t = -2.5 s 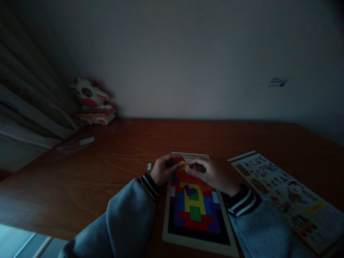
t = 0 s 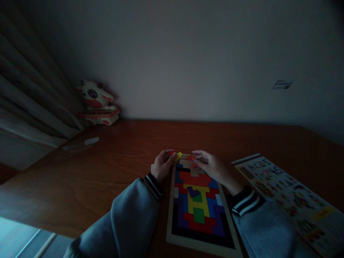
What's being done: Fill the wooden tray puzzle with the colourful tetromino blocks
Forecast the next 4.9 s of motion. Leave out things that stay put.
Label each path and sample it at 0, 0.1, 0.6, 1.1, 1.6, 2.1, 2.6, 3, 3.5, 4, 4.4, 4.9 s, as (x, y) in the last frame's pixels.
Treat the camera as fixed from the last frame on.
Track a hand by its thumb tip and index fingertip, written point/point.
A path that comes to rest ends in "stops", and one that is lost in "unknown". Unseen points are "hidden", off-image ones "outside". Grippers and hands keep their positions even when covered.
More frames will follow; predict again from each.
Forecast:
orange puzzle block: (191, 158) (189, 157) (199, 157) (198, 161) (197, 163) (191, 158) (191, 154) (185, 162) (185, 163) stops
purple puzzle block: (193, 192) (193, 192) (193, 192) (193, 192) (193, 192) (193, 192) (193, 192) (193, 192) (193, 192) (193, 192) (191, 191) (186, 164)
yellow cross-shaped puzzle block: (178, 156) (178, 156) (181, 157) (182, 158) (181, 159) (182, 158) (180, 157) (180, 157) (180, 157) (180, 157) (171, 149) (160, 145)
red puzzle block: (171, 153) (170, 153) (173, 155) (174, 155) (174, 156) (174, 156) (172, 155) (172, 155) (172, 156) (173, 156) (163, 150) (154, 146)
left hand: (177, 154)/(174, 152) (177, 154)/(173, 152) (179, 156)/(176, 156) (180, 157)/(176, 157) (181, 157)/(177, 157) (180, 157)/(177, 156) (178, 155)/(175, 156) (179, 155)/(175, 156) (179, 156)/(176, 156) (179, 156)/(176, 156) (168, 148)/(166, 149) (157, 144)/(156, 146)
right hand: (193, 159)/(191, 154) (193, 158)/(191, 154) (200, 160)/(200, 157) (200, 160)/(200, 158) (200, 161)/(199, 160) (195, 160)/(194, 159) (193, 159)/(192, 151) (188, 164)/(185, 166) (189, 164)/(184, 162) (189, 187)/(186, 175) (191, 197)/(187, 188) (185, 167)/(186, 162)

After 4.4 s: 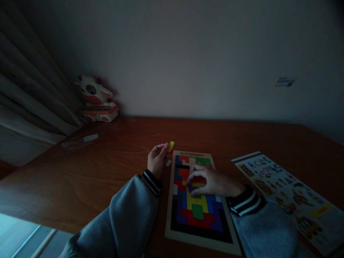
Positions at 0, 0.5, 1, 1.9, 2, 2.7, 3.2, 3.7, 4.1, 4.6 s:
wooden puzzle tray: (197, 201) (197, 201) (197, 201) (197, 201) (197, 201) (197, 201) (197, 201) (196, 201) (194, 218) (194, 224)
purple puzzle block: (191, 188) (186, 162) stops
yellow cross-shaped puzzle block: (171, 146) (160, 142) (179, 152) (189, 154) (197, 153) (204, 153) (200, 167) (202, 157) (204, 163) (206, 161)
red puzzle block: (163, 147) (154, 143) (172, 152) (177, 156) (178, 156) (181, 157) (187, 164) (202, 151) (205, 156) (207, 154)
left hand: (169, 145)/(166, 146) (157, 141)/(156, 143) (177, 150)/(174, 152) (184, 158)/(180, 157) (182, 156)/(181, 155) (183, 159)/(180, 154) (188, 167)/(184, 163) (180, 163)/(183, 156) (180, 171)/(179, 161) (202, 195)/(212, 190)
right hand: (191, 194)/(187, 185) (185, 164)/(186, 159) (187, 170)/(186, 167) (194, 156)/(191, 157) (200, 154)/(198, 155) (206, 153)/(205, 147) (190, 169)/(188, 165) (205, 154)/(203, 155) (206, 159)/(205, 161) (209, 158)/(207, 159)

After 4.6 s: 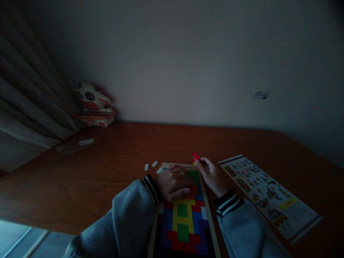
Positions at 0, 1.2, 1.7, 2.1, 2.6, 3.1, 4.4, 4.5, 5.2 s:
yellow cross-shaped puzzle block: (195, 163) (203, 167) (204, 177) (197, 174) (194, 164) hidden (199, 178) (199, 174) (198, 164)
red puzzle block: (196, 157) (196, 165) (195, 176) (189, 174) (186, 171) (182, 176) (186, 183) hidden hidden
left hand: (189, 192)/(198, 188) (149, 180)/(153, 173) (162, 182)/(164, 176) (176, 174)/(177, 168) (181, 173)/(183, 167) (180, 175)/(182, 174) (182, 192)/(189, 189) (183, 194)/(188, 189) (184, 197)/(188, 190)
right hand: (197, 160)/(196, 162) (198, 170)/(199, 170) (197, 181)/(199, 176) (192, 179)/(193, 174) (191, 167)/(191, 164) (193, 165)/(190, 162) (190, 177)/(191, 179) (192, 171)/(191, 174) (195, 165)/(194, 162)

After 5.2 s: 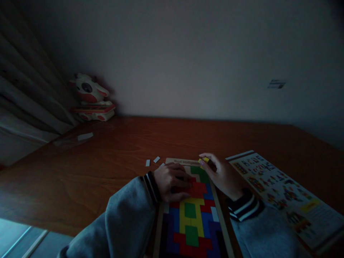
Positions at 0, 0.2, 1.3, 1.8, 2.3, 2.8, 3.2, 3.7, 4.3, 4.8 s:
yellow cross-shaped puzzle block: (205, 160) (203, 160) (190, 164) (185, 174) hidden hidden hidden hidden (187, 175) (187, 175)
green puzzle block: (196, 170) (196, 170) (196, 170) (196, 170) (196, 170) (196, 170) (197, 168) (198, 165) (206, 157) (205, 158)
left hand: (189, 196)/(193, 188) (189, 197)/(193, 189) (180, 161)/(182, 159) (180, 164)/(183, 162) (187, 180)/(189, 178) (188, 182)/(189, 181) (188, 182)/(189, 181) (188, 182)/(189, 181) (169, 164)/(172, 161) (158, 162)/(162, 160)
right hand: (202, 161)/(199, 158) (200, 163)/(196, 163) (192, 166)/(192, 164) (188, 170)/(186, 168) (199, 161)/(196, 159) (198, 164)/(198, 163) (194, 173)/(192, 166) (199, 164)/(195, 166) (210, 156)/(207, 156) (209, 157)/(206, 156)

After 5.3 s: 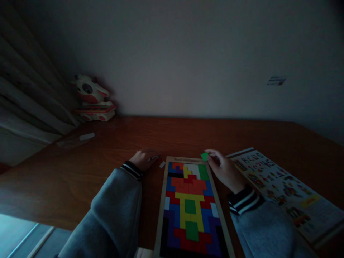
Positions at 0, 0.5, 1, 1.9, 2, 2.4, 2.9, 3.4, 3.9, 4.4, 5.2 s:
green puzzle block: (205, 156) (204, 157) (203, 162) (198, 159) (198, 159) (200, 158) (202, 158) (202, 157) (196, 158) (191, 158) (189, 161)
left hand: (158, 157)/(161, 155) (161, 158)/(165, 156) (164, 157)/(167, 158) (163, 156)/(166, 158) (163, 157)/(166, 158) (163, 157)/(166, 158) (163, 157)/(166, 158) (166, 156)/(169, 156) (193, 168)/(192, 167) (189, 161)/(186, 154) (189, 163)/(188, 155)
right hand: (208, 156)/(205, 152) (207, 158)/(207, 154) (202, 160)/(199, 159) (197, 167)/(197, 158) (197, 167)/(198, 158) (200, 165)/(200, 158) (205, 164)/(202, 156) (205, 163)/(202, 155) (199, 161)/(197, 155) (197, 161)/(197, 156) (198, 162)/(192, 158)

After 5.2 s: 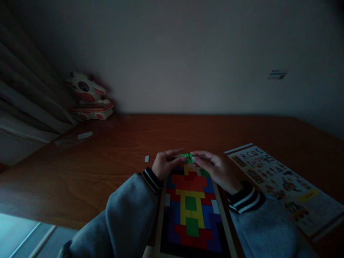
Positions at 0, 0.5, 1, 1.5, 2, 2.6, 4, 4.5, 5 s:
green puzzle block: (187, 158) (186, 157) (187, 159) (188, 159) (185, 164) (185, 165) (182, 158) stops
green puzzle block: (205, 173) (204, 171) (199, 159) (191, 161) hidden hidden hidden hidden hidden
left hand: (187, 159)/(186, 152) (184, 156)/(184, 153) (187, 159)/(186, 154) (187, 160)/(187, 157) (185, 166)/(187, 160) (186, 168)/(188, 164) (181, 159)/(181, 157) stops
right hand: (195, 159)/(190, 155) (203, 174)/(204, 170) (200, 162)/(199, 161) (192, 164)/(188, 157) (191, 167)/(186, 163) (191, 169)/(186, 166) (190, 169)/(191, 164) (191, 172)/(194, 167) (187, 178)/(189, 167)

